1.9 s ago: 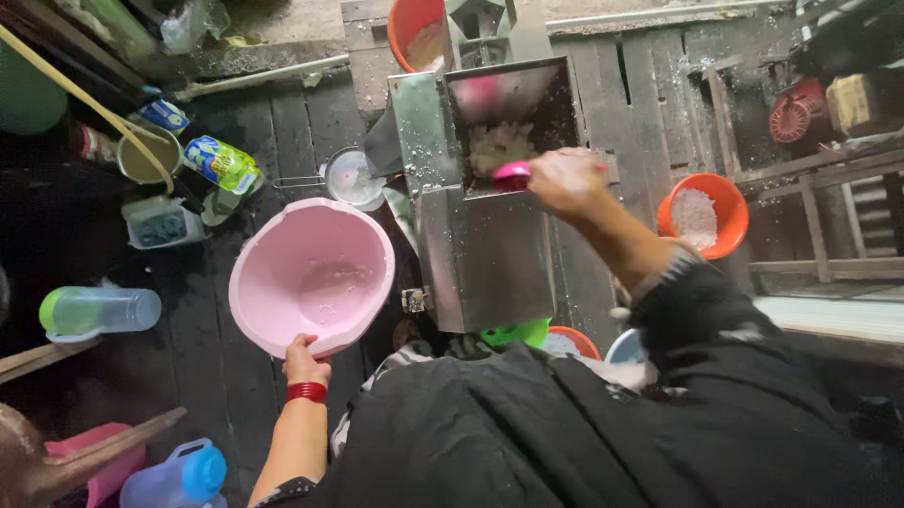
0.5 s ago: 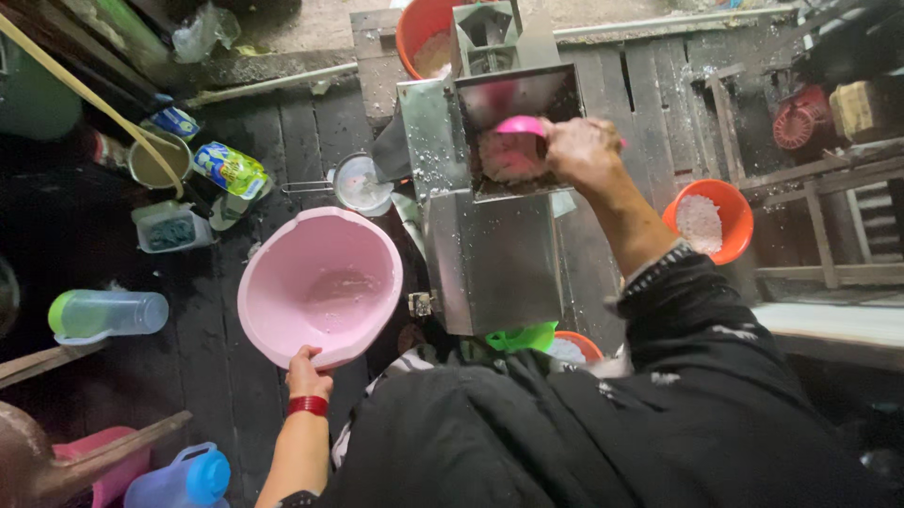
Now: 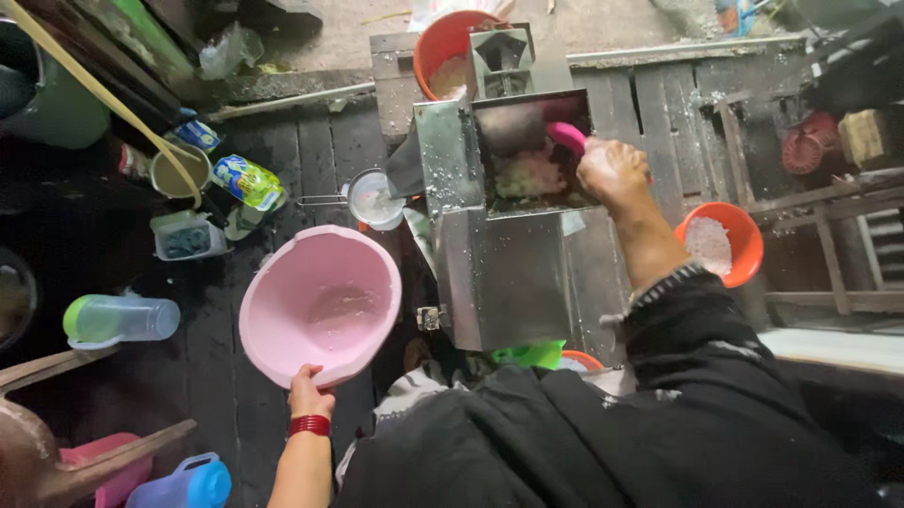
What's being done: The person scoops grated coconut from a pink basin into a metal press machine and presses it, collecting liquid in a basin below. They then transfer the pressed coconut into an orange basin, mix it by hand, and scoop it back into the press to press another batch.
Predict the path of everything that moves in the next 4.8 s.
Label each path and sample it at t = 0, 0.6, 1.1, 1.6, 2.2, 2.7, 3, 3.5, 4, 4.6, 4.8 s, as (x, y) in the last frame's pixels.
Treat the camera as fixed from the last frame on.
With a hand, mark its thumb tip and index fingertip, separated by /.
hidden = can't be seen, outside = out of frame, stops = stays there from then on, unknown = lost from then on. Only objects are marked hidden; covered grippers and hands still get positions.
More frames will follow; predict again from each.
pink plastic basin: (321, 306) (326, 282) (321, 303) (321, 302) (332, 304) (326, 307) (335, 303) (326, 319) (324, 310) (334, 305) (337, 295)
bright pink plastic spoon: (585, 145) (538, 192) (573, 152) (584, 128) (535, 175) (577, 167) (576, 191) (572, 159) (560, 163) (520, 186) (550, 172)
left hand: (318, 359)/(313, 356) (323, 329)/(321, 330) (319, 353)/(314, 353) (319, 353)/(318, 355) (326, 354)/(324, 354) (321, 358)/(321, 358) (327, 353)/(325, 353) (322, 368)/(317, 368) (320, 360)/(316, 361) (327, 353)/(324, 353) (328, 348)/(324, 348)
right hand: (586, 166)/(588, 161) (547, 196)/(548, 197) (577, 171)/(577, 164) (577, 153)/(581, 153) (540, 180)/(541, 175) (588, 174)/(592, 181) (583, 200)/(588, 205) (564, 157)/(556, 159) (563, 163)/(558, 165) (523, 195)/(531, 202) (552, 174)/(555, 180)

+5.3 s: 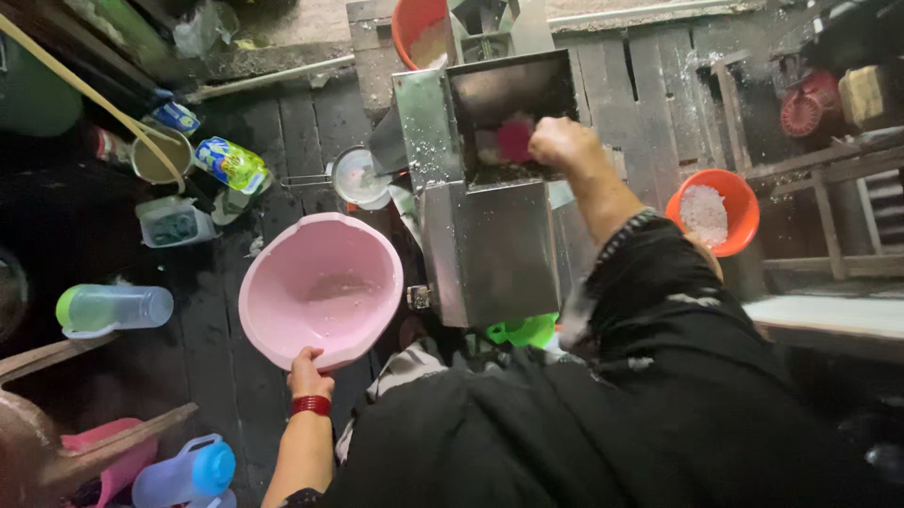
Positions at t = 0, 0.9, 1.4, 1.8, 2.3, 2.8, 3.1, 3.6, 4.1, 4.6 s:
bright pink plastic spoon: (533, 141) (523, 150) (531, 145) (528, 147) (540, 134) (561, 107) (538, 130) (545, 133) (545, 128) (563, 124)
right hand: (534, 142)/(536, 142) (529, 154)/(530, 156) (536, 144)/(541, 150) (538, 162)/(533, 158) (541, 142)/(535, 143) (556, 130)/(555, 125) (554, 145)/(550, 143) (547, 140)/(550, 144) (553, 133)/(554, 134) (567, 133)/(566, 132)

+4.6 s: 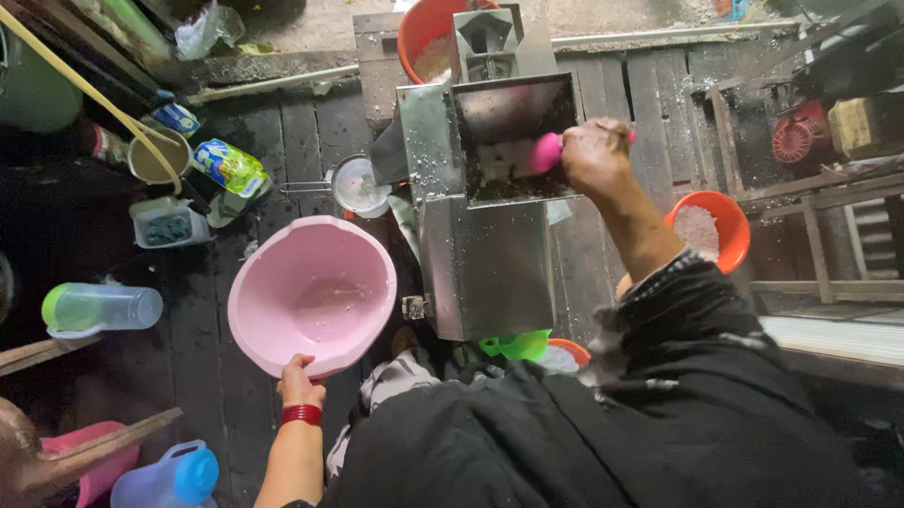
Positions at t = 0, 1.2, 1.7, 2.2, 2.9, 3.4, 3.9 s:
pink plastic basin: (312, 296) (327, 291) (314, 297) (315, 291) (310, 300) (298, 289) (323, 279)
bright pink plastic spoon: (562, 147) (521, 159) (540, 159) (571, 151) (543, 143) (543, 171) (545, 176)
left hand: (308, 348)/(305, 350) (317, 339)/(315, 342) (308, 344)/(305, 347) (309, 344)/(305, 345) (304, 350)/(300, 351) (291, 334)/(287, 338) (305, 327)/(303, 328)
right hand: (566, 156)/(565, 155) (523, 171)/(526, 169) (545, 157)/(545, 162) (573, 153)/(572, 150) (551, 156)/(551, 157) (550, 182)/(547, 164) (546, 193)/(547, 173)

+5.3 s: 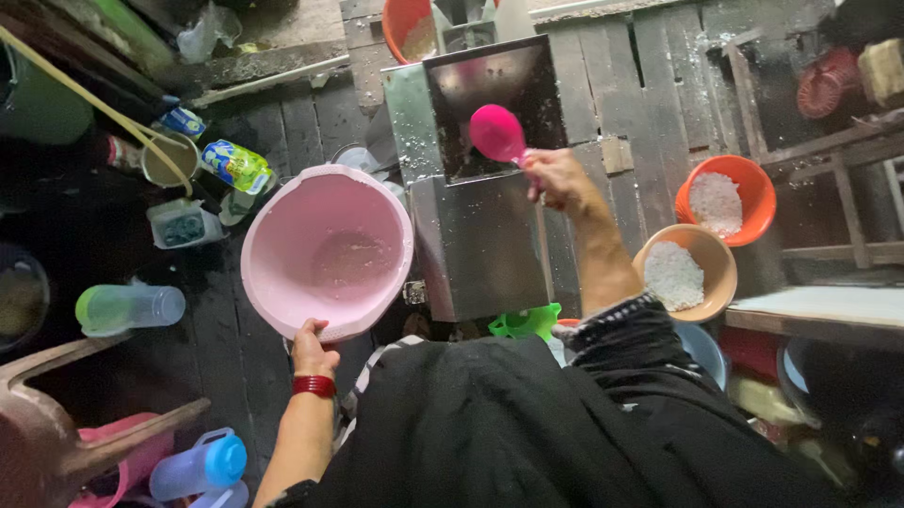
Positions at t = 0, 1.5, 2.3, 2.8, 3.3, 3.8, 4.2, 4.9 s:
pink plastic basin: (328, 254) (292, 272) (261, 284) (245, 281) (258, 276) (318, 229) (312, 226) (330, 172)
bright pink plastic spoon: (518, 157) (529, 142) (518, 136) (517, 135) (512, 134) (506, 143) (536, 148) (523, 202)
left hand: (320, 313)/(318, 313) (285, 325)/(284, 325) (255, 335)/(256, 338) (238, 332)/(242, 334) (250, 325)/(251, 327) (297, 286)/(300, 289) (301, 287)/(301, 289) (263, 247)/(260, 233)
right hand: (526, 151)/(514, 153) (533, 158)/(529, 141) (521, 146)/(524, 142) (518, 147)/(521, 145) (514, 150)/(517, 146) (508, 149)/(506, 146) (537, 155)/(525, 155) (517, 230)/(507, 227)

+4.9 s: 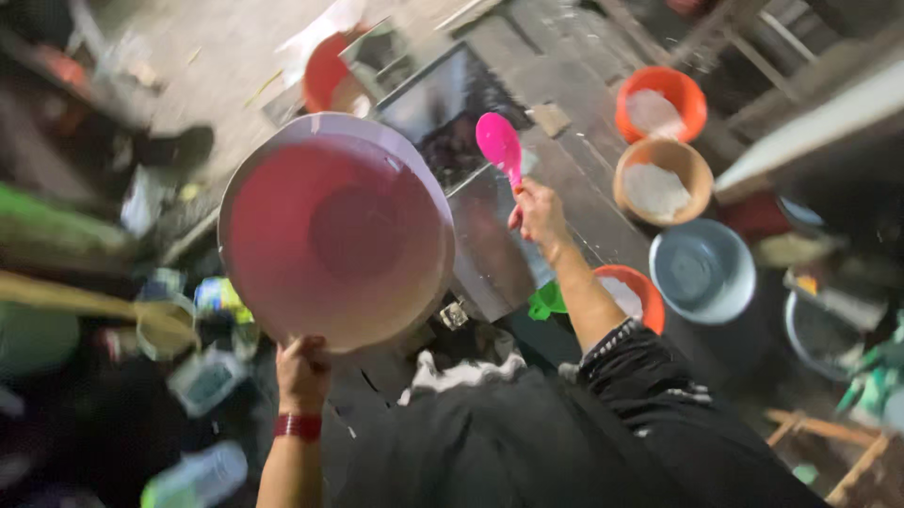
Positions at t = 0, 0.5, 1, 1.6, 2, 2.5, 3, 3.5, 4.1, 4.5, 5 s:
pink plastic basin: (336, 233) (525, 309) (608, 410) (700, 486) outside outside outside outside (712, 417) (670, 423) (520, 396)
bright pink plastic spoon: (511, 168) (671, 331) outside outside outside outside outside outside (797, 502) (761, 456) (594, 381)
left hand: (312, 327)/(303, 318) (410, 347)/(423, 322) (521, 408)/(532, 388) (641, 460)/(650, 436) (693, 479)/(704, 460) outside outside (659, 497)/(675, 470) (640, 402)/(649, 377) (598, 432)/(596, 416) (472, 469)/(463, 455)
right hand: (520, 193)/(510, 196) (639, 364)/(629, 350) outside outside outside outside outside outside outside (753, 486)/(736, 484) (611, 406)/(593, 390)

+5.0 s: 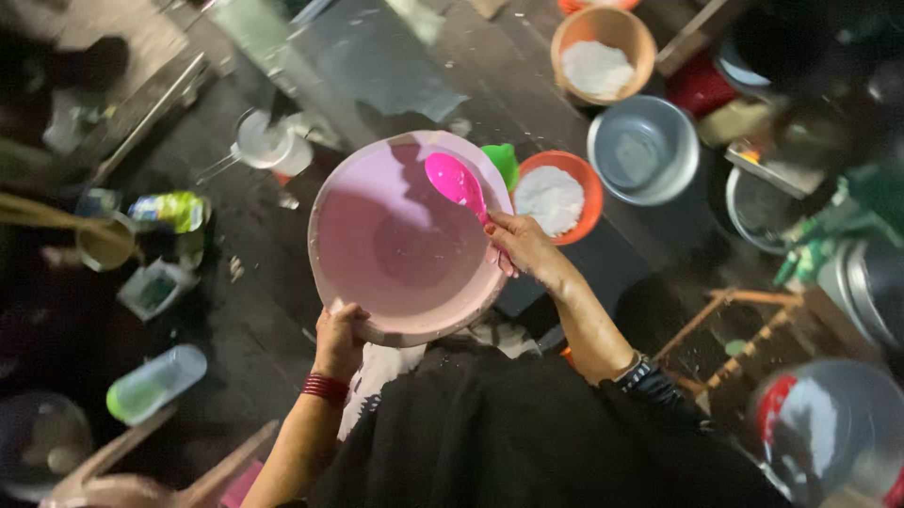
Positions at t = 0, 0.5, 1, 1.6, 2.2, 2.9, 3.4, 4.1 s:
pink plastic basin: (411, 237) (253, 222) (204, 218) (234, 143) (233, 152) (185, 171) (223, 161) (201, 187)
bright pink plastic spoon: (476, 206) (348, 75) outside outside outside outside outside outside
left hand: (360, 306)/(353, 295) (237, 296)/(219, 291) (202, 287)/(193, 288) (240, 215)/(244, 218) (247, 219)/(250, 221) (203, 240)/(203, 242) (218, 233)/(210, 235) (212, 252)/(204, 256)
right hand: (490, 227)/(479, 219) (358, 93)/(347, 95) outside outside outside outside outside outside

